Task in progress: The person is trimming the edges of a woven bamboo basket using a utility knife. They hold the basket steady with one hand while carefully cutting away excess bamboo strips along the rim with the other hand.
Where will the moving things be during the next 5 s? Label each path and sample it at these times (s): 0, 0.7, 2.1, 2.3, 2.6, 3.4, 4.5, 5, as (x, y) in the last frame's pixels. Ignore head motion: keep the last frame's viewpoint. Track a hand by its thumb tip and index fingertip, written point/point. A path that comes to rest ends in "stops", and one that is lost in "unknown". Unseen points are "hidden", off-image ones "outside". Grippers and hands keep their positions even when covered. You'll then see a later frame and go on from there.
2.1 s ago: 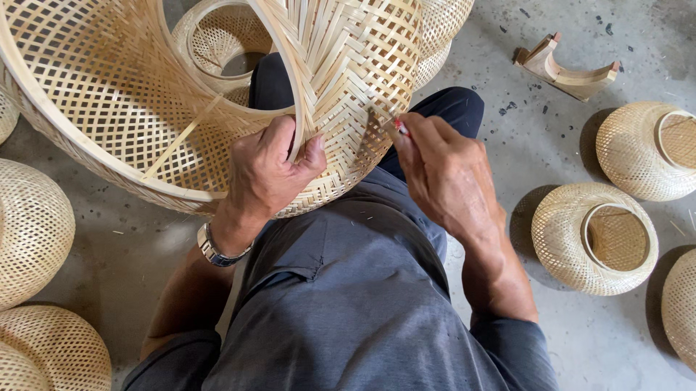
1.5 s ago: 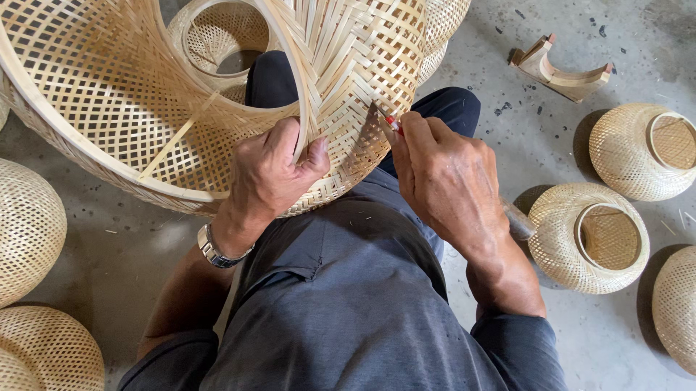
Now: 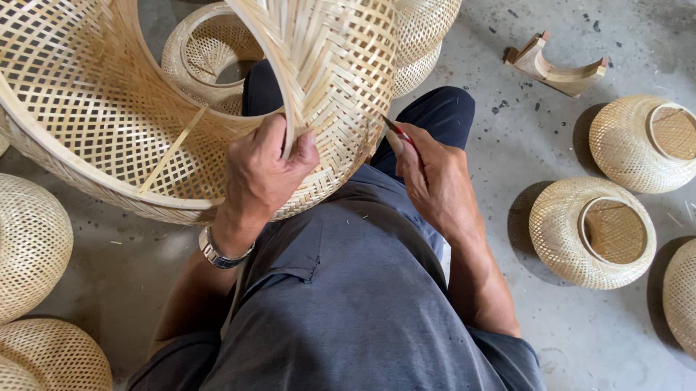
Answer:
large woven bamboo basket: (194, 114) (186, 116) (187, 116) (189, 115) (189, 114) (188, 111) (270, 100) (274, 107)
knife with red-wrapped handle: (402, 137) (368, 135) (362, 128) (367, 126) (370, 126) (364, 102) (414, 102) (404, 91)
left hand: (314, 129)/(290, 138) (303, 129)/(282, 128) (303, 136)/(283, 134) (305, 137)/(283, 141) (308, 138)/(284, 144) (310, 142)/(290, 143) unknown
right hand: (396, 137)/(394, 123) (368, 140)/(367, 120) (363, 138)/(371, 131) (364, 136)/(370, 123) (357, 131)/(370, 119) (361, 107)/(385, 124) (379, 104)/(398, 62) (360, 96)/(383, 49)

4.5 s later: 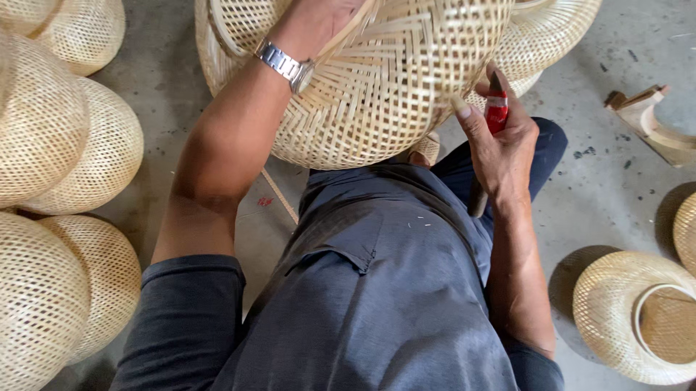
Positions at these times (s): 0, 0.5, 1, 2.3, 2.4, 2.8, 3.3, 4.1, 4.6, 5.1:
large woven bamboo basket: (353, 71) (358, 77) (340, 80) (315, 72) (314, 72) (310, 78) (312, 80) (327, 75) (312, 75) (308, 79)
knife with red-wrapped handle: (496, 113) (494, 97) (503, 115) (534, 187) (513, 172) (477, 147) (465, 127) (530, 147) (519, 111) (519, 94)
right hand: (460, 104)/(492, 68) (447, 90)/(486, 49) (471, 107)/(488, 78) (485, 159)/(523, 125) (468, 155)/(497, 118) (450, 150)/(461, 94) (442, 142)/(460, 103) (495, 133)/(543, 97) (488, 96)/(529, 52) (509, 87)/(534, 47)

